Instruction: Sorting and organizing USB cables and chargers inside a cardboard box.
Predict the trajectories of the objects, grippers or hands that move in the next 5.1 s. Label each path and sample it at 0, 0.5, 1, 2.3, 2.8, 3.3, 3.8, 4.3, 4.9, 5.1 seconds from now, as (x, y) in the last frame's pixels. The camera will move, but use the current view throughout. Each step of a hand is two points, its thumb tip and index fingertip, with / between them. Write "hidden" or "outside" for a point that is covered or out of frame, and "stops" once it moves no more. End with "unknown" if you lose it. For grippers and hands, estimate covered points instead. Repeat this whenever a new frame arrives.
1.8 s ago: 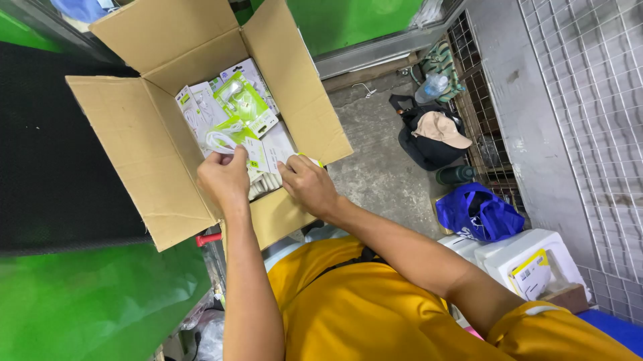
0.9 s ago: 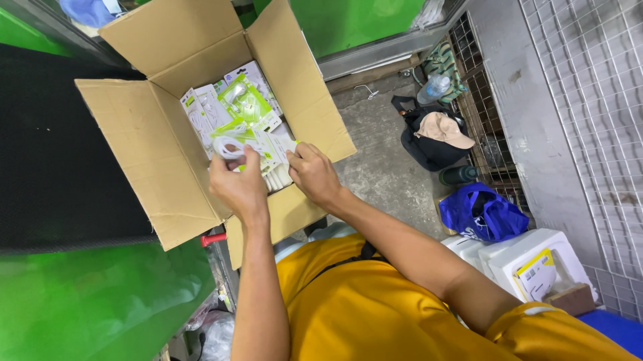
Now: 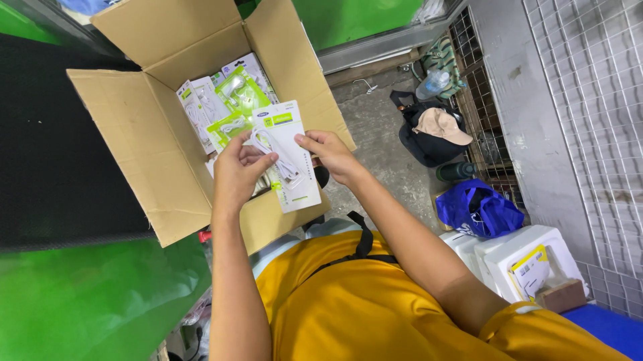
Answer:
coiled white USB cable: (274, 155) (282, 149) (292, 144) (271, 138) (249, 140) (257, 148) (265, 157) (272, 155) (274, 144) (277, 144)
white and green cable backing card: (286, 155) (279, 150) (292, 149) (282, 145) (275, 136) (274, 148) (279, 157) (279, 151) (283, 142) (279, 143)
left hand: (275, 158)/(257, 132) (280, 148)/(252, 130) (287, 152)/(279, 143) (271, 143)/(262, 141) (247, 140)/(247, 143) (253, 148)/(249, 148) (262, 157)/(255, 158) (266, 156)/(259, 157) (270, 143)/(260, 144) (271, 141)/(264, 142)
right hand: (298, 138)/(292, 144) (291, 152)/(286, 145) (298, 145)/(298, 143) (272, 133)/(283, 135) (258, 121)/(266, 118) (261, 131)/(265, 134) (271, 133)/(276, 136) (269, 136)/(278, 129) (272, 148)/(280, 134) (277, 142)/(285, 138)

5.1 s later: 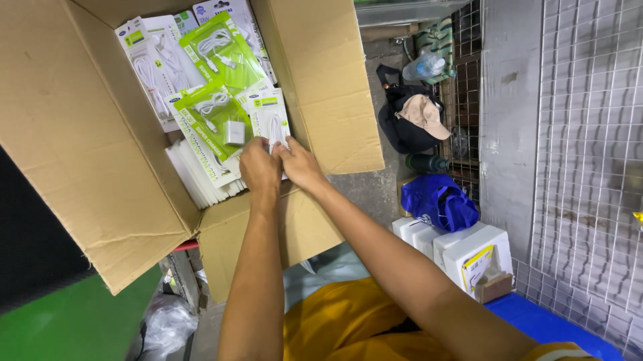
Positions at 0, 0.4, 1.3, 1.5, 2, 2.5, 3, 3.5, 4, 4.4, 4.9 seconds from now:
coiled white USB cable: (273, 137) (275, 138) (281, 138) (285, 137) (289, 148) (289, 148) (289, 148) (289, 148) (289, 148) (289, 148) hidden
white and green cable backing card: (270, 130) (270, 130) (287, 116) (289, 117) (292, 131) stops
coiled white USB cable: hidden hidden hidden hidden hidden hidden hidden (205, 194) (210, 215) (194, 207) (199, 207)
white and green cable backing card: hidden hidden hidden hidden hidden hidden (199, 154) (193, 182) (200, 207) (186, 191) (188, 189)
left hand: (277, 145)/(266, 143) (276, 149)/(269, 148) (285, 154)/(283, 143) (287, 156)/(286, 144) (225, 168)/(220, 161) (214, 187)/(212, 187) (212, 187)/(209, 190) (199, 228)/(193, 230) (188, 279)/(182, 281) (169, 280)/(161, 280) (187, 288)/(173, 282)
right hand: (282, 146)/(289, 137) (282, 145)/(286, 141) (276, 154)/(288, 141) (278, 162)/(293, 142) (251, 174)/(255, 161) (238, 190)/(237, 168) (238, 188)/(238, 164) (207, 204)/(222, 181) (224, 170)/(230, 164) (207, 199)/(207, 190) (209, 204)/(215, 182)

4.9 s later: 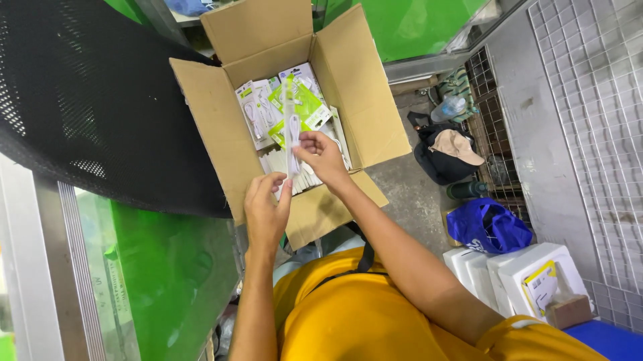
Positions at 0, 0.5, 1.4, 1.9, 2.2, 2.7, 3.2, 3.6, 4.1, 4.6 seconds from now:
coiled white USB cable: (293, 142) (298, 157) (331, 168) (324, 186) (325, 192) (338, 193) (353, 185) (366, 163) (379, 140) (351, 145)
white and green cable backing card: (288, 130) (284, 149) (316, 160) (315, 177) (315, 182) (328, 184) (339, 177) (351, 158) (368, 129) (348, 134)
left hand: (289, 183)/(283, 176) (277, 165)/(276, 163) (285, 149)/(282, 145) (289, 161)/(282, 147) (291, 167)/(284, 154) (290, 168)/(287, 157) (308, 171)/(301, 165) (322, 162)/(323, 152) (309, 143)/(304, 141) (291, 170)/(286, 171)
right hand: (295, 150)/(298, 139) (299, 167)/(305, 149) (327, 164)/(330, 144) (317, 167)/(316, 158) (317, 174)/(316, 165) (331, 173)/(330, 166) (345, 168)/(342, 160) (361, 153)/(356, 146) (378, 117)/(376, 110) (360, 122)/(358, 117)

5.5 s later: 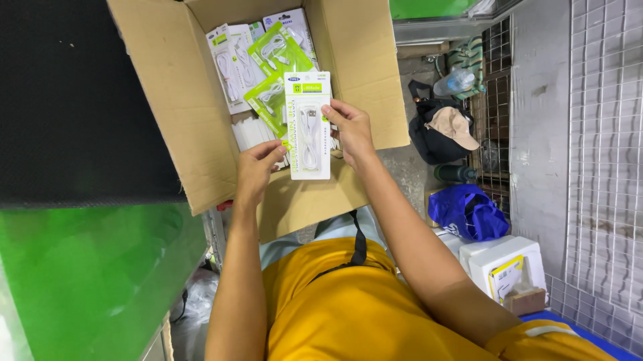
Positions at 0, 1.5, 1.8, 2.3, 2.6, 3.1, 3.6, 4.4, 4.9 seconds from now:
coiled white USB cable: (309, 138) (300, 154) (302, 157) (307, 150) (312, 134) (314, 129) (322, 121) (332, 101) (341, 97)
white and green cable backing card: (308, 125) (301, 140) (299, 145) (304, 146) (305, 145) (308, 136) (313, 135) (309, 131) (305, 141)
left hand: (283, 149)/(283, 143) (283, 164)/(278, 159) (289, 172)/(283, 163) (293, 174)/(291, 161) (295, 175)/(292, 162) (293, 175)/(291, 163) (293, 176)/(290, 166) (293, 168)/(289, 162) (283, 170)/(280, 163)
right hand: (324, 108)/(322, 102) (293, 172)/(312, 153) (296, 169)/(308, 158) (301, 155)/(314, 147) (305, 143)/(318, 134) (312, 132)/(320, 125) (317, 128)/(323, 122) (324, 111)/(332, 102) (339, 101)/(342, 96)

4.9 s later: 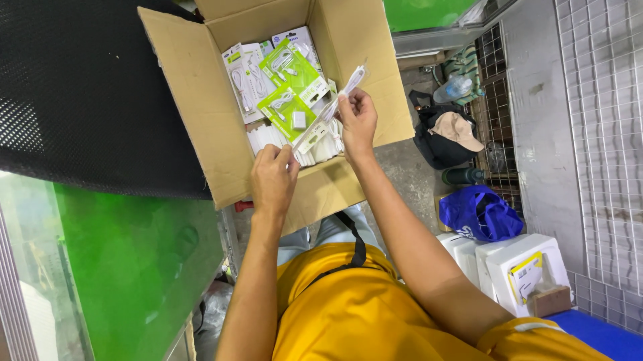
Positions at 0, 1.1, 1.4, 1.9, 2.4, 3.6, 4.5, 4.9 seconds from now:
coiled white USB cable: (345, 92) (331, 131) (325, 134) (315, 141) (312, 148) (289, 151) (277, 149) (277, 149)
white and green cable backing card: (313, 131) (274, 137) (275, 136) (280, 135) (279, 135) (276, 133) (279, 141) (280, 142)
left hand: (294, 160)/(291, 153) (270, 147)/(263, 136) (276, 138)/(273, 132) (320, 145)/(309, 139) (319, 150)/(311, 144) (296, 149)/(292, 146) (285, 148)/(274, 146) (285, 147)/(274, 143)
right hand: (343, 96)/(345, 91) (340, 124)/(325, 121) (337, 129)/(322, 123) (329, 145)/(320, 138) (328, 152)/(320, 142) (331, 149)/(317, 142) (294, 152)/(296, 147) (293, 151)/(297, 146)

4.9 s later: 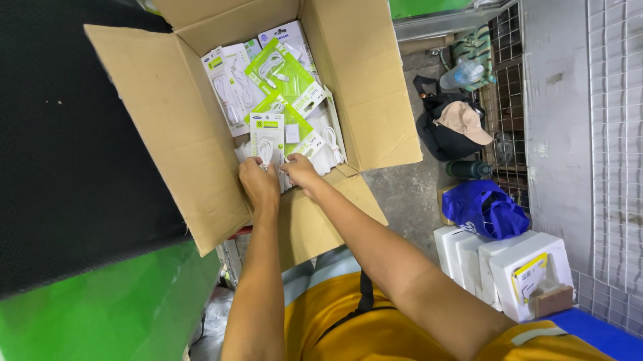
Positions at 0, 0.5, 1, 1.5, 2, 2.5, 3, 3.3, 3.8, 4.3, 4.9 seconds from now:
coiled white USB cable: (265, 156) (265, 158) (286, 149) (321, 137) (321, 135) (322, 129) stops
white and green cable backing card: (268, 148) (268, 148) (293, 150) (328, 132) (330, 121) (327, 115) stops
green blister pack with charger and cable: (289, 125) (289, 125) (289, 125) (289, 125) (289, 125) (289, 125) (275, 111) (267, 110) (265, 119) (272, 104) (272, 104)
left hand: (271, 164)/(259, 161) (269, 165)/(256, 160) (294, 155)/(283, 154) (325, 140)/(317, 138) (320, 138)/(317, 132) (326, 136)/(324, 128) (289, 140)/(290, 135) (256, 136)/(255, 132) (243, 121)/(242, 114) (247, 124)/(243, 116) (246, 134)/(239, 126)
right hand: (281, 166)/(286, 158) (276, 168)/(276, 165) (300, 156)/(302, 152) (333, 140)/(334, 138) (336, 142)/(335, 140) (332, 142)/(337, 126) (305, 146)/(304, 125) (281, 138)/(277, 120) (234, 95)/(234, 88) (232, 101)/(234, 108) (232, 105)/(232, 108)

